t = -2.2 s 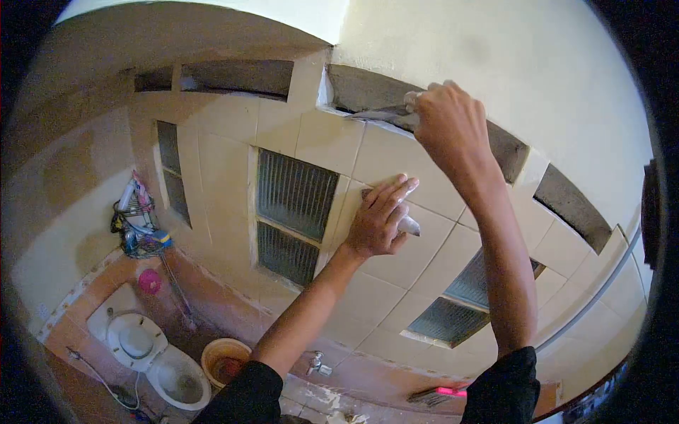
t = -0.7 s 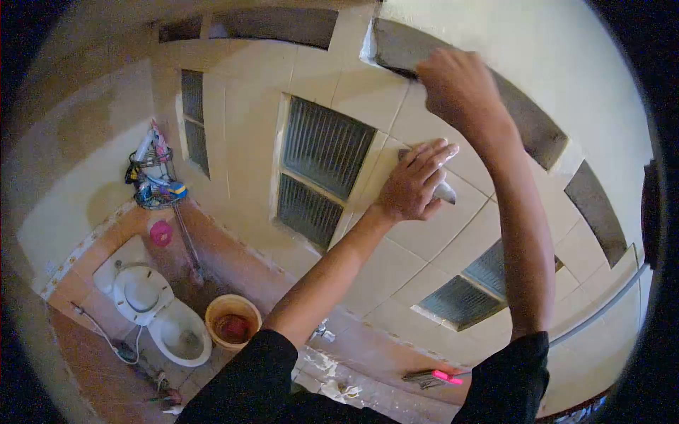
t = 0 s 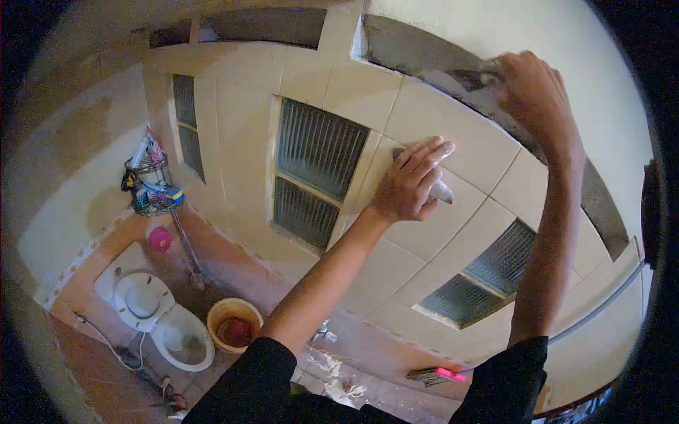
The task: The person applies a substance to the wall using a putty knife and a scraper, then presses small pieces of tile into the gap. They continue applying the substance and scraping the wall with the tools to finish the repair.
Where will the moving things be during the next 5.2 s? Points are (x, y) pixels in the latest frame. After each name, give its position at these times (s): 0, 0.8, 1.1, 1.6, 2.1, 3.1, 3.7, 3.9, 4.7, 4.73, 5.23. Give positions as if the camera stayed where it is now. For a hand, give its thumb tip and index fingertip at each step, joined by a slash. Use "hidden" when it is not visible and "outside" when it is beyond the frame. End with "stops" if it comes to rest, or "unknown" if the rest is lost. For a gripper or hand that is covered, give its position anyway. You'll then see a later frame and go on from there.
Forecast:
wide putty knife: (465, 78) (434, 73) (415, 65) (413, 63) (400, 63) (401, 67) (454, 99) (507, 156) (390, 358) (392, 355) (364, 335)
right hand: (494, 82)/(495, 78) (469, 71)/(468, 78) (450, 65)/(449, 71) (439, 64)/(438, 68) (443, 65)/(439, 68) (432, 78)/(431, 77) (477, 119)/(474, 114) (519, 201)/(524, 177) (390, 373)/(380, 374) (391, 369)/(382, 370) (368, 345)/(360, 353)

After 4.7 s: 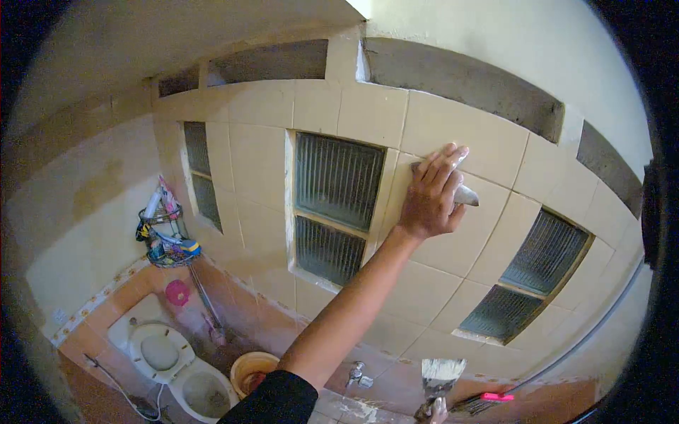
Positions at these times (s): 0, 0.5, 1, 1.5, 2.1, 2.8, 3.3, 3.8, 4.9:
wide putty knife: (438, 385) (406, 369) (516, 299) (370, 72) (360, 69) (357, 70) (485, 183) (558, 189) (565, 164)
left hand: (463, 200)/(457, 176) (460, 202)/(457, 177) (462, 202)/(458, 170) (466, 203)/(465, 166) (469, 202)/(470, 168) (475, 195)/(461, 150) (460, 201)/(461, 167) (463, 197)/(459, 180) (462, 196)/(460, 178)
right hand: (439, 399)/(429, 402) (412, 378)/(404, 388) (489, 346)/(502, 327) (403, 95)/(383, 70) (401, 97)/(376, 74) (389, 96)/(373, 82) (494, 232)/(513, 196) (546, 233)/(555, 217) (558, 196)/(569, 179)

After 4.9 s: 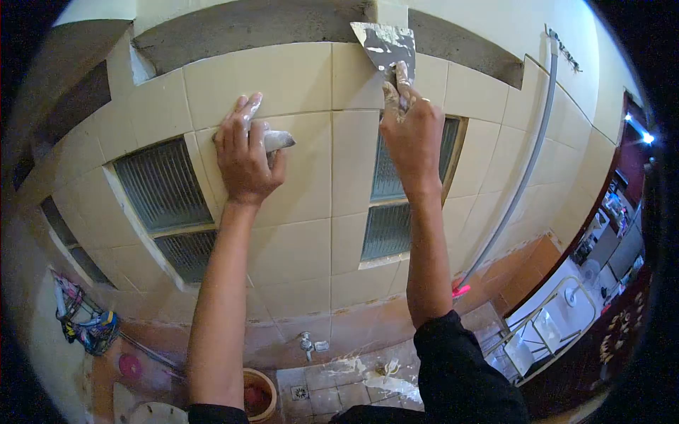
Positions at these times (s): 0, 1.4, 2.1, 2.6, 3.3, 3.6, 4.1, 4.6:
wide putty knife: (389, 57) (391, 56) (377, 63) (383, 41) (386, 30) (427, 240) (399, 361) (390, 394)
right hand: (390, 93)/(401, 71) (397, 92)/(401, 68) (390, 104)/(391, 84) (408, 98)/(401, 59) (410, 78)/(404, 50) (411, 277)/(419, 261) (402, 375)/(398, 381) (400, 395)/(404, 390)

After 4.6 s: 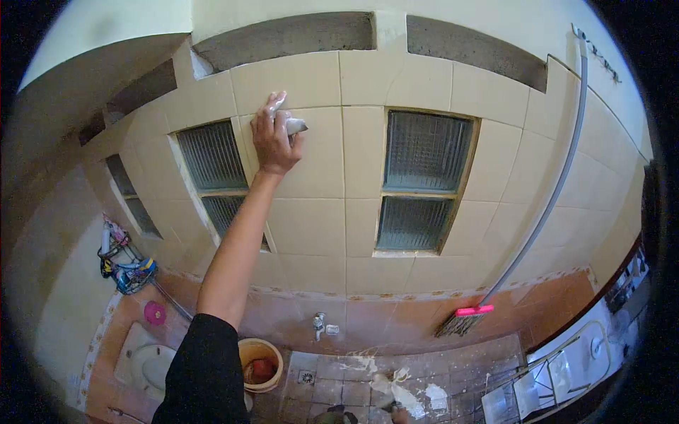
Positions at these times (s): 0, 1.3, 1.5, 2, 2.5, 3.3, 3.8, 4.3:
wide putty knife: (384, 396) (405, 35) (383, 34) (379, 29) (381, 26) (375, 34) stops
right hand: (393, 401)/(399, 397) (432, 59)/(430, 56) (403, 45)/(411, 49) (404, 40)/(417, 39) (399, 31)/(399, 42) (399, 31)/(410, 42) (394, 28)/(402, 36) (398, 33)/(412, 45)

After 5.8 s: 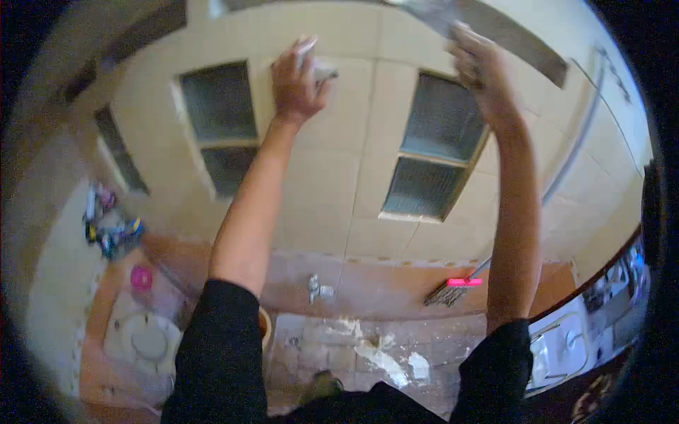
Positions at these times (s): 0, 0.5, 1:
small metal scraper: (324, 73) (320, 105) hidden
left hand: (328, 75)/(317, 52) (330, 120)/(309, 110) outside
right hand: (462, 39)/(448, 44) (430, 343)/(430, 343) (407, 349)/(410, 354)

